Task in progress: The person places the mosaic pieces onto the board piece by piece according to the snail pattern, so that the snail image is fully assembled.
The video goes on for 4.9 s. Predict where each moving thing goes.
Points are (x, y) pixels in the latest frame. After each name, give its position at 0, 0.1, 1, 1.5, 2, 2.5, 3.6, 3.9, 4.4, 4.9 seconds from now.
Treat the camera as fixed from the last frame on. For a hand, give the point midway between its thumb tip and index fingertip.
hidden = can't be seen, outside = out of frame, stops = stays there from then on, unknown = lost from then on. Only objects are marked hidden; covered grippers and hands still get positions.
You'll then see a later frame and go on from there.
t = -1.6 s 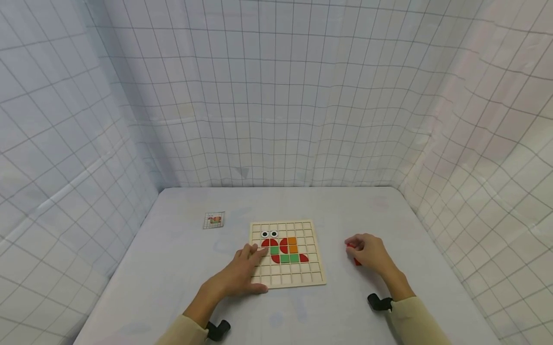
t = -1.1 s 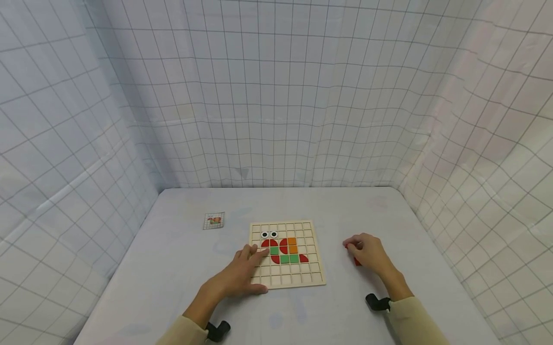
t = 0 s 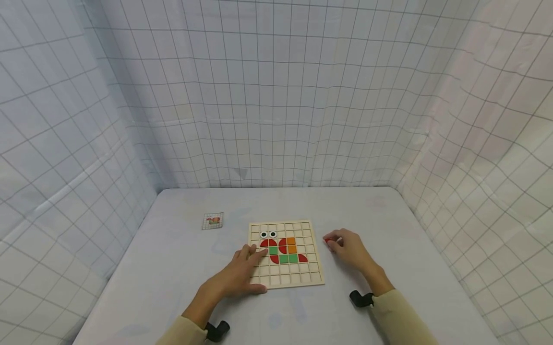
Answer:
red quarter-circle mosaic piece: (327, 241) (324, 240) (300, 239) stops
right hand: (318, 241) (314, 241) (291, 238) (290, 238) (289, 238) (289, 239) (293, 247) (297, 247) (319, 250) (346, 257)

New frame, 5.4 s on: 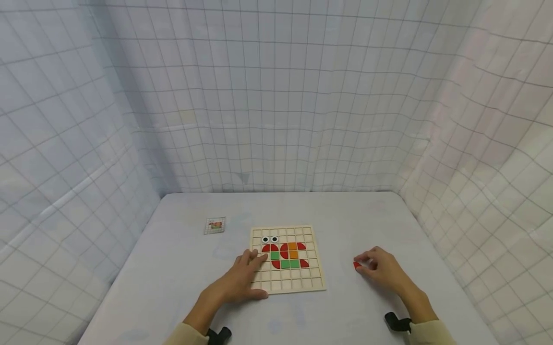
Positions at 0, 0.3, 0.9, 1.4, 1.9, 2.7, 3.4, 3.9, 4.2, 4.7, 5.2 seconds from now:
red quarter-circle mosaic piece: (357, 264) (353, 263) (347, 263) (336, 262) (324, 255) (311, 252) (307, 253) stops
right hand: (346, 265) (343, 266) (336, 265) (326, 263) (313, 257) (300, 253) stops

